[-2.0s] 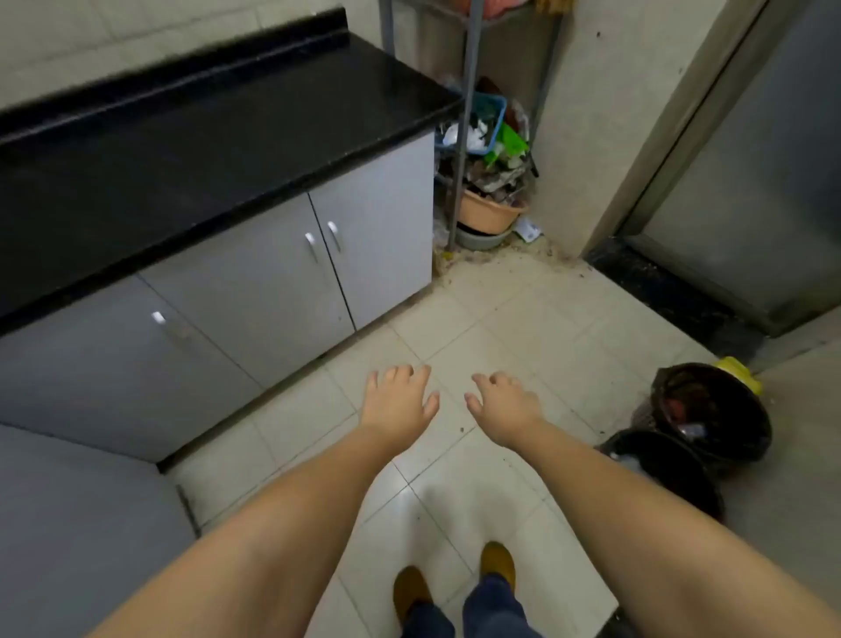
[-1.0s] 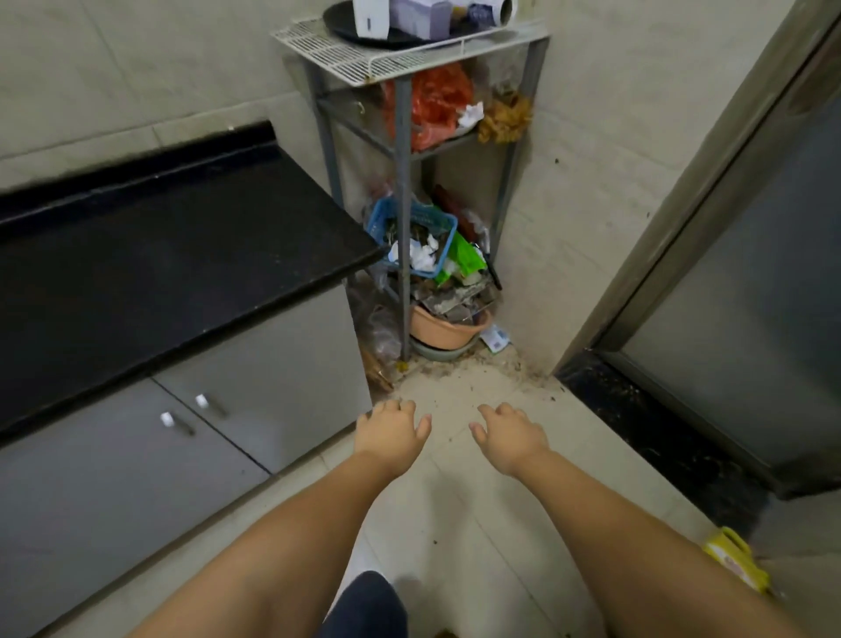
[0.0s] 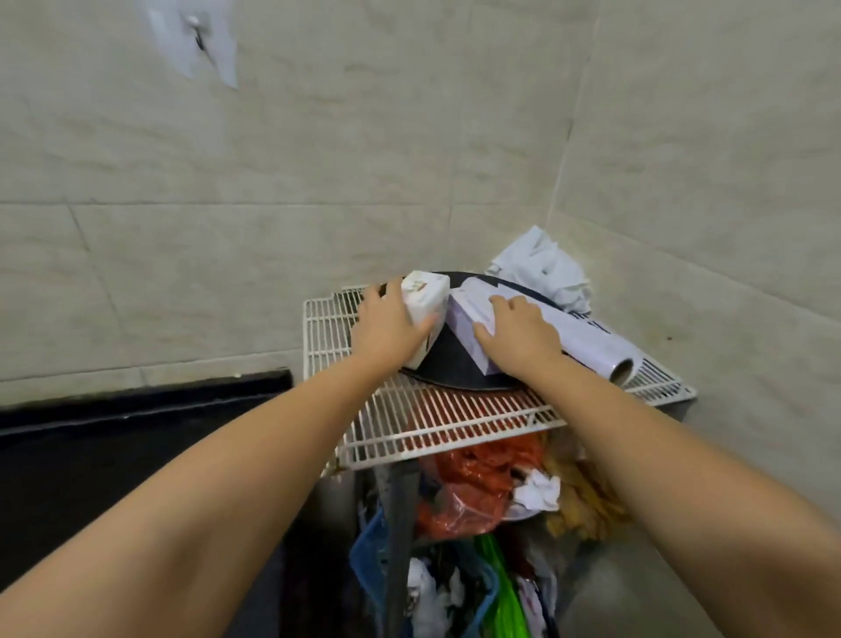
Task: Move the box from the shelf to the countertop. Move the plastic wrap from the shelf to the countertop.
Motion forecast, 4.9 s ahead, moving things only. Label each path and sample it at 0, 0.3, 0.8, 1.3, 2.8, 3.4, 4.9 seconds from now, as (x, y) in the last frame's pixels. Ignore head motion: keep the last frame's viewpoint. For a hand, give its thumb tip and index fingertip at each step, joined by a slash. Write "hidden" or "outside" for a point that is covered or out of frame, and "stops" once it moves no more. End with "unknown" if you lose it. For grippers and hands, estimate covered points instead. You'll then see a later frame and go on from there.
white rectangular tissue pack: (424, 310) (423, 306) (118, 327) outside outside stops
purple and white cardboard box: (473, 326) (467, 324) (190, 292) (99, 561) (125, 569) (125, 569) hidden
thick plastic wrap roll: (568, 332) (568, 332) (568, 332) hidden (536, 328) (250, 298) outside
printed paper sleeve of plastic wrap: (572, 334) (572, 334) (572, 334) hidden (535, 328) (254, 303) outside
left hand: (433, 312)/(399, 284) (424, 304)/(398, 280) (81, 339)/(35, 312) outside (472, 364)/(463, 351) (180, 415)/(177, 421) unknown
right hand: (477, 322)/(493, 300) (473, 327)/(488, 306) (206, 308)/(232, 269) (110, 601)/(132, 533) (515, 328)/(537, 316) (209, 291)/(230, 287) outside

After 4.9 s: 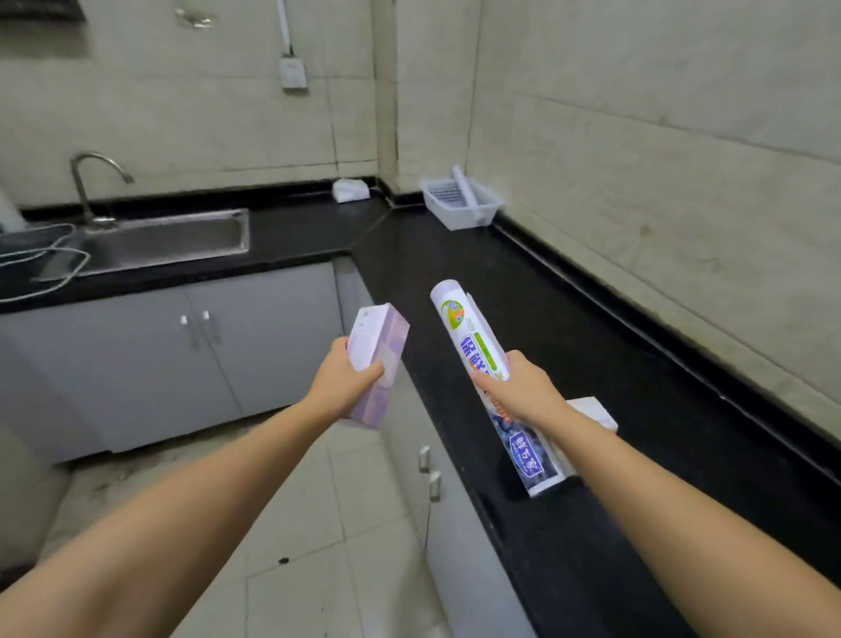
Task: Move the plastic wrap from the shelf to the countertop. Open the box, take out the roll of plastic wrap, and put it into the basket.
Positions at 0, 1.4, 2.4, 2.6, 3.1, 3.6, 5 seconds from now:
purple and white cardboard box: (376, 362) (408, 240) (431, 218) (438, 204) (426, 191) (427, 186) (438, 186)
thick plastic wrap roll: (499, 388) (478, 300) (475, 317) stops
printed paper sleeve of plastic wrap: (502, 393) (475, 299) (469, 313) stops
left hand: (379, 362)/(357, 343) (405, 233)/(407, 226) (422, 208)/(432, 211) (426, 200)/(437, 191) (432, 192)/(444, 181) (428, 188)/(446, 175) (420, 177)/(437, 157)
right hand: (471, 371)/(496, 370) (448, 246)/(462, 260) (457, 220)/(477, 225) (442, 187)/(456, 192) (438, 177)/(444, 181) (436, 182)/(438, 179) (440, 156)/(440, 157)

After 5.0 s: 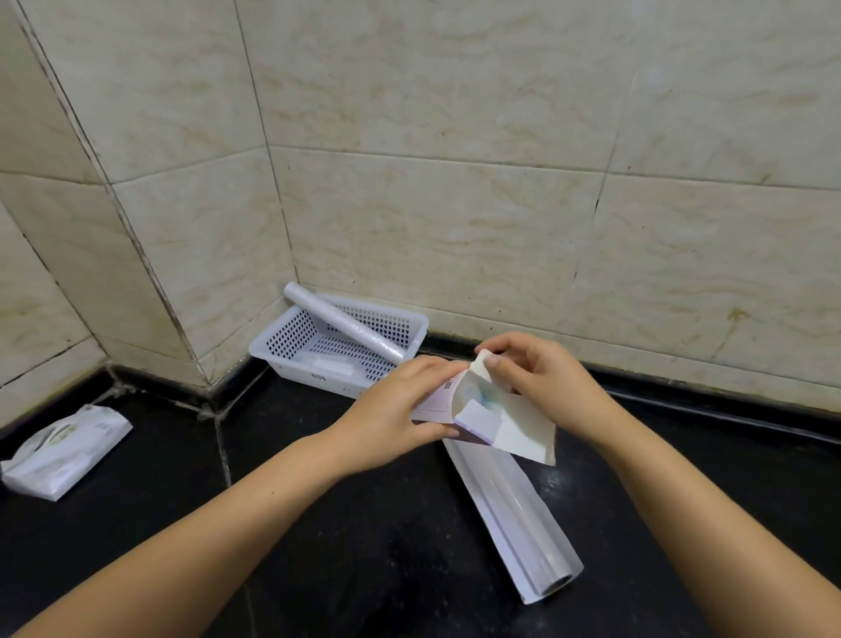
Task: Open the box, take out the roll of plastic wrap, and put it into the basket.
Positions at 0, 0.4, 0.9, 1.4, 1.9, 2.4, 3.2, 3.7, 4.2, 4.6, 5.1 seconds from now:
purple and white cardboard box: (473, 405) (446, 368) (437, 376) (362, 506) (360, 523) stops
thick plastic wrap roll: (513, 513) (513, 513) (513, 513) (513, 513) (513, 513) (513, 513) (513, 513) (510, 515) (529, 427) (369, 314) (339, 340)
bundle of short plastic wrap rolls: hidden hidden hidden (466, 433) (431, 426) (372, 377) (325, 365) stops
left hand: (464, 428)/(476, 360) (452, 393)/(447, 328) (462, 400)/(469, 342) (413, 524)/(401, 468) (406, 413)/(407, 402) (343, 360)/(354, 356) (311, 390)/(307, 358) (461, 477)/(477, 473) (456, 530)/(455, 522) (336, 370)/(332, 361) (329, 372)/(321, 379)
right hand: (484, 356)/(473, 356) (480, 393)/(465, 372) (459, 381)/(463, 385) (507, 424)/(529, 444) (470, 439)/(471, 452) (371, 373)/(380, 374) (336, 344)/(351, 333) (490, 480)/(504, 454) (525, 440)/(535, 418) (378, 330)/(382, 293) (348, 356)/(349, 329)

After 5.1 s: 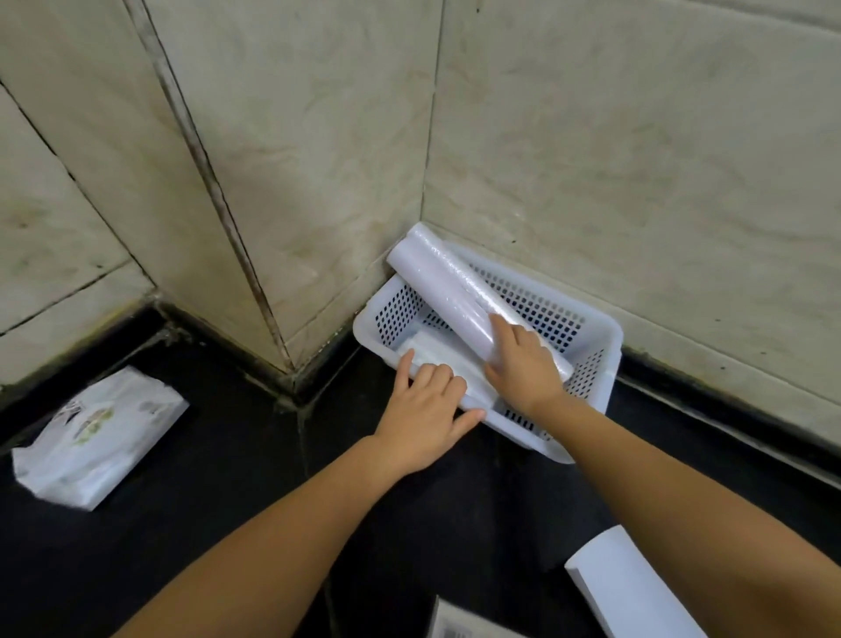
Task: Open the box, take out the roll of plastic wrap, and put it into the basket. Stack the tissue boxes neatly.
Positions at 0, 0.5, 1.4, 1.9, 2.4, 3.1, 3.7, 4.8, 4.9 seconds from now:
white rectangular tissue pack: hidden hidden outside outside (588, 619) (250, 570) (250, 570) (186, 474) (171, 428)
thick plastic wrap roll: (460, 313) (480, 309) stops
crumpled soft tissue pack: (99, 437) (99, 437) (99, 437) (99, 437) (99, 437) (105, 435) (204, 489) (154, 426) (136, 384)
left hand: (479, 408)/(451, 396) (564, 399)/(544, 385) outside outside outside (76, 517)/(45, 469) (103, 580)/(111, 557) (93, 505)/(78, 458) (94, 459)/(70, 413)
right hand: (488, 361)/(493, 317) (654, 396)/(664, 351) outside outside outside/(649, 607) (259, 526)/(234, 486) (257, 590)/(310, 470) (200, 444)/(206, 404) (186, 393)/(191, 365)

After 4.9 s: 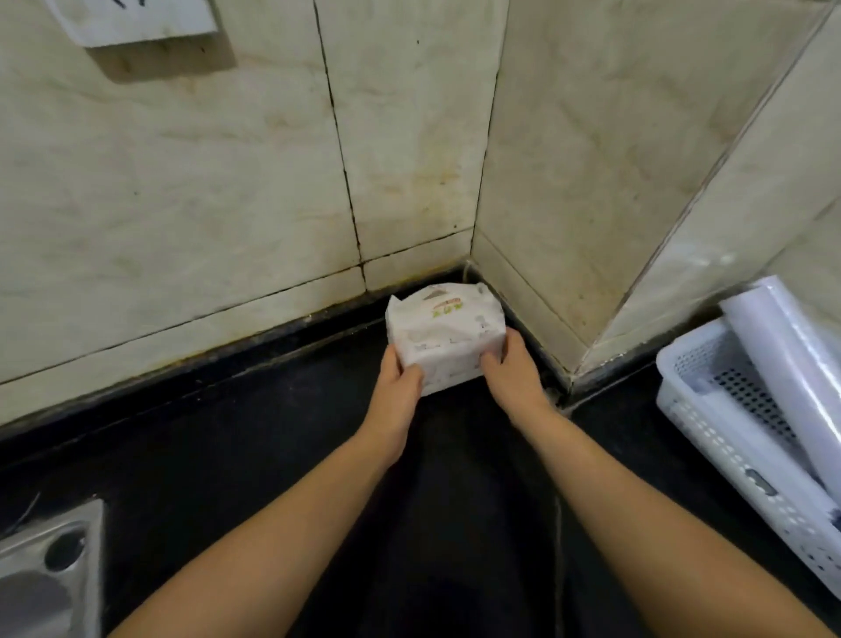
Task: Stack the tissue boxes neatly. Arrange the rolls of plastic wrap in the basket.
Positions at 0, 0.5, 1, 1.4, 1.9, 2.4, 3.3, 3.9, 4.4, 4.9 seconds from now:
white rectangular tissue pack: (451, 371) (441, 329) stops
thick plastic wrap roll: (788, 368) (788, 368) (788, 368) (788, 368) (788, 368) (788, 368) (788, 368) (788, 368) (788, 406) outside
bundle of short plastic wrap rolls: hidden hidden (739, 437) (739, 437) (729, 435) outside outside (764, 468) (792, 469) (792, 469)
crumpled soft tissue pack: (445, 325) (440, 284) stops
short clear plastic wrap roll: hidden hidden hidden hidden hidden (785, 461) (764, 470) hidden hidden hidden
left hand: (425, 370)/(418, 329) (425, 335)/(390, 316) (623, 453)/(640, 435) (763, 449)/(795, 445) (737, 366)/(763, 379) (779, 332)/(750, 345) (746, 442)/(758, 435) (730, 424)/(727, 436) (760, 415)/(773, 409) (812, 387)/outside
right hand: (487, 349)/(490, 327) (478, 325)/(499, 296) (788, 510)/(753, 483) outside/(813, 462) (754, 475)/(755, 460) outside outside (765, 457)/(768, 465) outside outside

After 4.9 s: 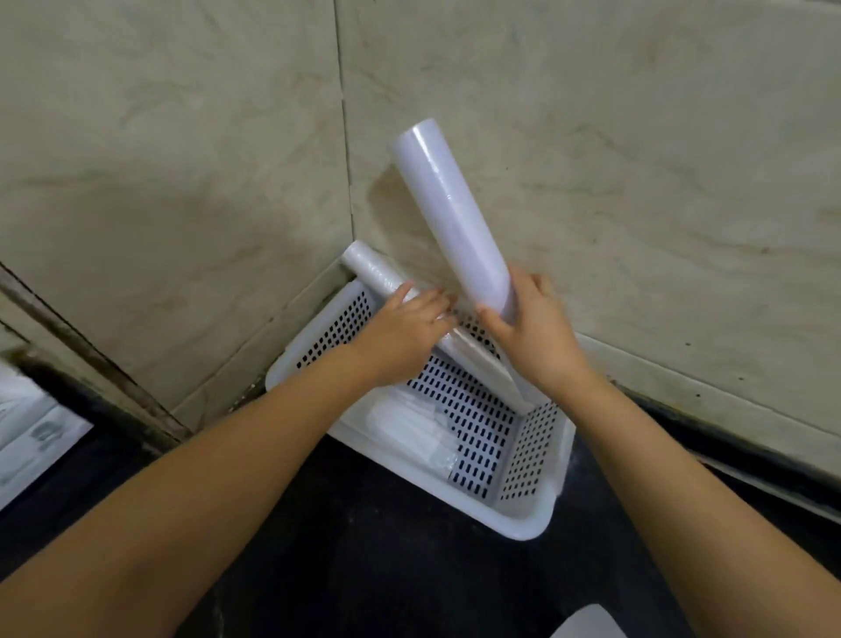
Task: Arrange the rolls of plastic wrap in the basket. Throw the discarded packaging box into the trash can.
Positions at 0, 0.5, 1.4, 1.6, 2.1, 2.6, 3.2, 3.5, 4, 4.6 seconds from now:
thick plastic wrap roll: (467, 250) (426, 303) (451, 329) (451, 329) (451, 329) (451, 329) hidden hidden hidden hidden
printed paper sleeve of plastic wrap: (587, 624) (587, 624) outside outside outside hidden hidden hidden hidden hidden
thin long plastic wrap roll: (438, 328) (418, 349) (429, 368) (429, 368) (429, 368) (429, 368) hidden hidden hidden hidden
left hand: (413, 335)/(453, 313) (384, 381)/(417, 357) outside outside outside unknown
right hand: (480, 303)/(496, 266) (446, 340)/(454, 308) outside outside outside unknown

